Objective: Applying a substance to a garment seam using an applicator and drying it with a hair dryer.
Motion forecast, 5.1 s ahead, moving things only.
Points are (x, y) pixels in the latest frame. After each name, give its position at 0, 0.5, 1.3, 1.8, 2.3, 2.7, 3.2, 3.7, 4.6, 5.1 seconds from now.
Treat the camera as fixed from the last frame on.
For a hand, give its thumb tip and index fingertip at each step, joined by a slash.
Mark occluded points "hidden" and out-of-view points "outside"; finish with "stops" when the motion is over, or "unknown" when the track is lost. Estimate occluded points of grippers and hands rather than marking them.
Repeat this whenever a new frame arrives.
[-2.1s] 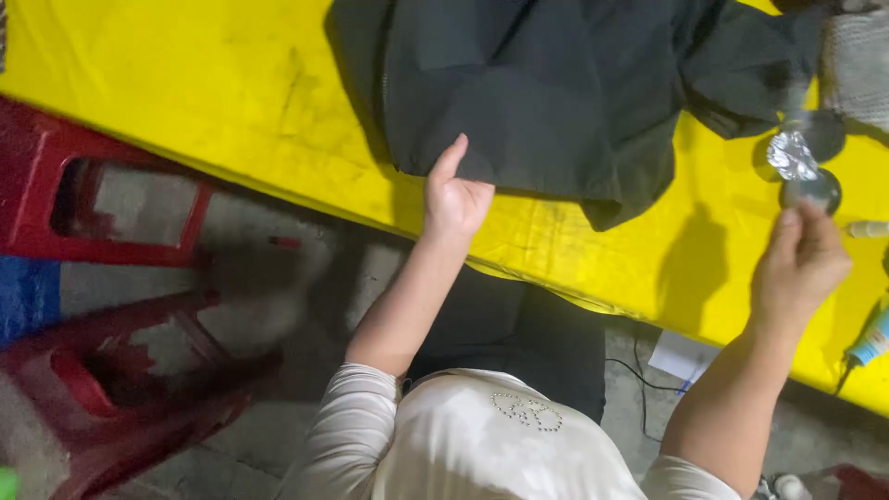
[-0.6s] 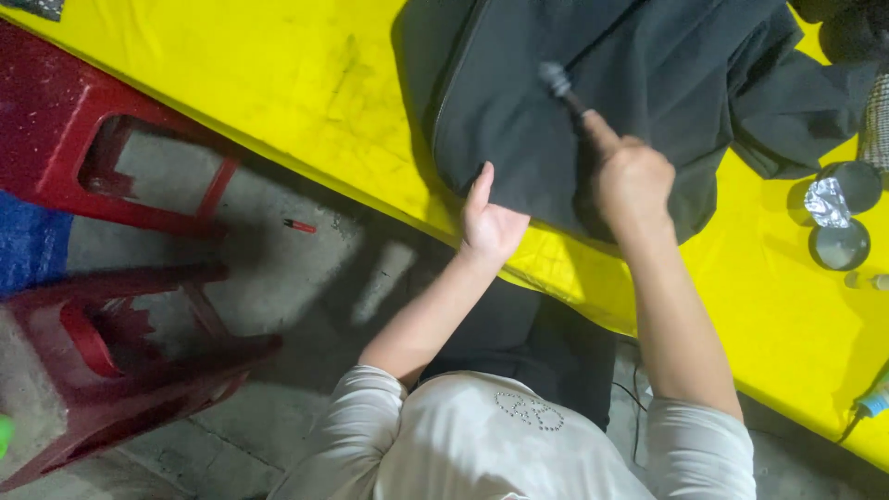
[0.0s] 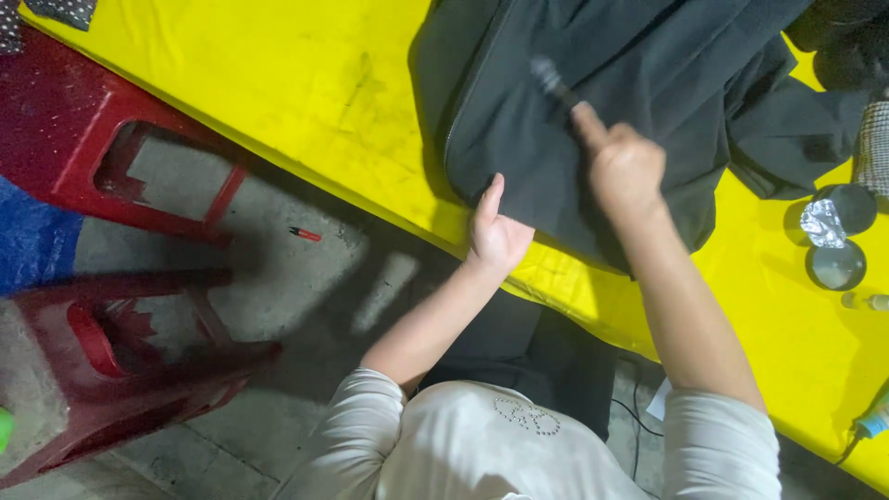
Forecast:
stick applicator with gray padded tip: (564, 94) (531, 106) (534, 137) (609, 157) (562, 156) (566, 109) (522, 146) (623, 175) (595, 176) (548, 187)
right hand: (604, 134)/(576, 110) (577, 147)/(549, 123) (583, 179)/(555, 156) (629, 226)/(618, 186) (598, 213)/(577, 179) (605, 168)/(582, 132) (572, 194)/(548, 167) (646, 240)/(635, 201) (612, 241)/(602, 201) (584, 256)/(573, 217)

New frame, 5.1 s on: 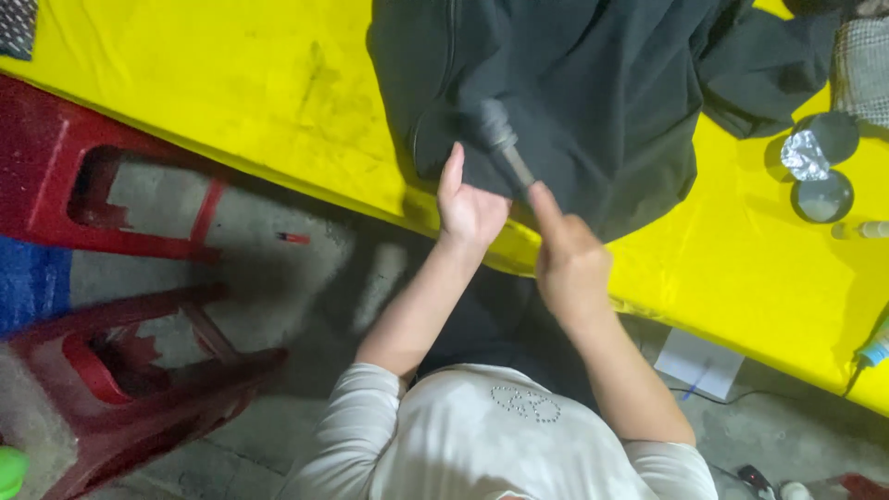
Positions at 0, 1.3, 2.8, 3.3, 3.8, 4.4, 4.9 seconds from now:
dark zippered jacket: (563, 83) outside (522, 63) (546, 41) (586, 39) (622, 43) (608, 47)
stick applicator with gray padded tip: (514, 161) (849, 226) (810, 210) (810, 210) (810, 210) (810, 210) (835, 214)
small spray bottle with white top: (868, 229) (868, 229) (525, 5) (575, 32) (881, 46) outside outside
left hand: (455, 140)/(488, 121) outside (514, 126)/(549, 116) (526, 119)/(568, 110) (534, 117)/(571, 88) (556, 112)/(592, 86) (544, 106)/(579, 83)
right hand: (556, 227)/(539, 189) (825, 276)/(844, 253) (595, 12)/(604, 36) (595, 34)/(617, 31) (833, 80)/outside outside (774, 252)/(793, 252)

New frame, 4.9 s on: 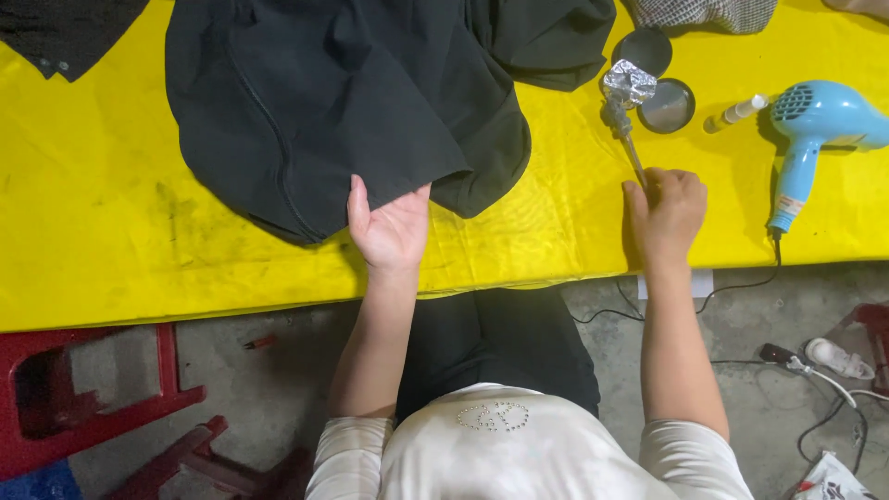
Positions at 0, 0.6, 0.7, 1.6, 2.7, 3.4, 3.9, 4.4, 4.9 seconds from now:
dark zippered jacket: (372, 97) (367, 99) (366, 101) (349, 116) (363, 101) (373, 91) (358, 100) (342, 117) (309, 95)
stick applicator with gray padded tip: (631, 153) (687, 84) (677, 82) (538, 114) (580, 135) (591, 148) stops
light blue hair dryer: (817, 128) (817, 128) (817, 128) (817, 128) (817, 128) (831, 124) (843, 125) (704, 64) (327, 153)
left hand: (347, 173)/(370, 136) (346, 183)/(370, 145) (344, 184)/(368, 145) (313, 185)/(337, 151) (321, 181)/(338, 151) (334, 182)/(355, 145) (327, 193)/(350, 152) (324, 194)/(338, 165) (318, 198)/(346, 157)
right hand: (641, 177)/(655, 171) (710, 122)/(709, 103) (699, 123)/(701, 105) (592, 150)/(578, 130) (607, 185)/(606, 160) (794, 182)/(845, 176) (801, 172)/(835, 172) (768, 227)/(763, 227) (380, 218)/(390, 182)

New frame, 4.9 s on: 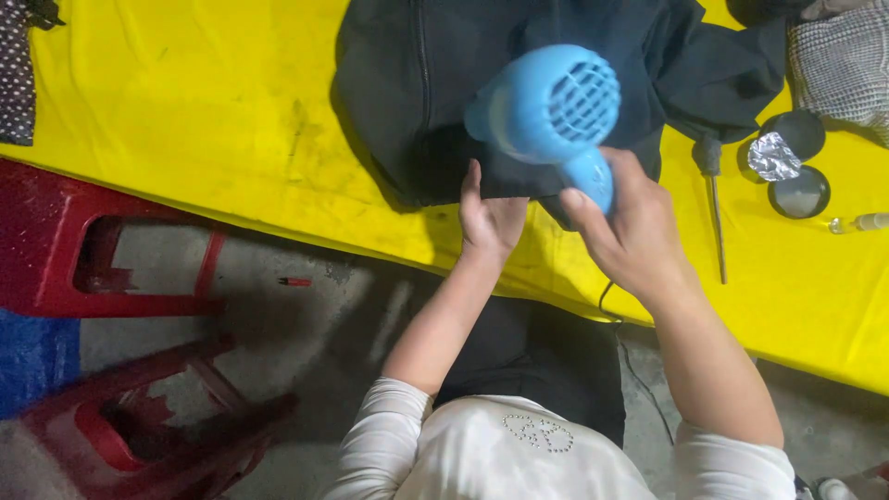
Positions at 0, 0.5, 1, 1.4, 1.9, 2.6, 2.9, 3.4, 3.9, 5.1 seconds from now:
dark zippered jacket: (507, 62) (525, 86) (551, 83) (570, 71) (577, 74) (572, 71) (570, 70) (573, 70) (554, 73) (516, 81)
stick applicator with gray padded tip: (715, 206) (715, 206) (715, 206) (715, 206) (715, 206) (758, 206) (841, 177) (841, 174) (821, 172) (535, 122)
light blue hair dryer: (553, 114) (782, 88) outside outside outside stops
left hand: (473, 158)/(505, 131) (470, 153)/(502, 120) (491, 150)/(521, 123) (510, 145)/(533, 117) (519, 141)/(538, 116) (516, 142)/(537, 120) (510, 140)/(529, 118) (515, 139)/(534, 116) (507, 151)/(532, 123) (447, 164)/(462, 144)
right hand: (562, 192)/(576, 163) (709, 188)/(731, 154) outside outside (847, 258)/(884, 256) (780, 251)/(783, 252) (861, 226)/(866, 221) (857, 230)/(862, 219) (851, 222)/(851, 210) (573, 182)/(548, 143)

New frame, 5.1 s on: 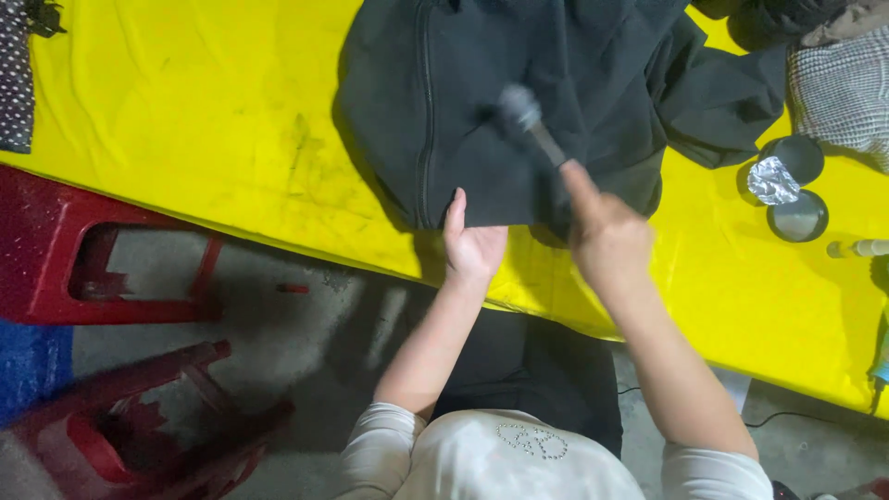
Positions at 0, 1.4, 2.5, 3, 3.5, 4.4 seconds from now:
dark zippered jacket: (528, 104) (541, 110) (563, 106) (600, 84) (543, 102) (509, 112)
stick applicator with gray padded tip: (545, 142) (573, 199) (672, 213) (687, 248) (687, 248) hidden
small spray bottle with white top: (865, 249) (865, 249) (865, 249) (865, 249) (827, 207) hidden
left hand: (457, 184)/(473, 164) (452, 180)/(471, 154) (500, 174)/(515, 149) (487, 126)/(500, 88) (469, 175)/(480, 151) (470, 188)/(494, 166)
right hand: (582, 204)/(559, 165) (600, 273)/(596, 245) (699, 266)/(693, 257) (849, 270)/outside (810, 211)/(845, 187) unknown

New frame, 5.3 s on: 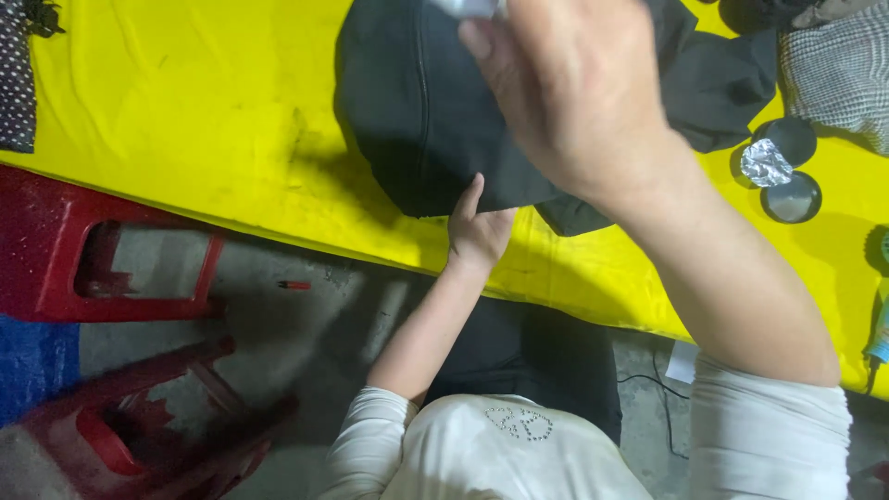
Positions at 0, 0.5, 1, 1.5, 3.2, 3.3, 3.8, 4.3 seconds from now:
dark zippered jacket: (486, 104) (506, 93) (500, 114) (542, 102) (530, 109) (527, 107) (517, 103) (521, 103)
small spray bottle with white top: hidden (534, 103) (487, 84) (704, 123) hidden (840, 220) stops
light blue hair dryer: (881, 333) (881, 333) (881, 333) (881, 333) (845, 214) (727, 187) (580, 172) (597, 183)
left hand: (486, 182)/(495, 173) (446, 163)/(472, 135) (487, 181)/(511, 168) (494, 167)/(516, 137) (490, 170)/(510, 143) (485, 173)/(511, 146) (504, 168)/(496, 157) (497, 168)/(498, 157)

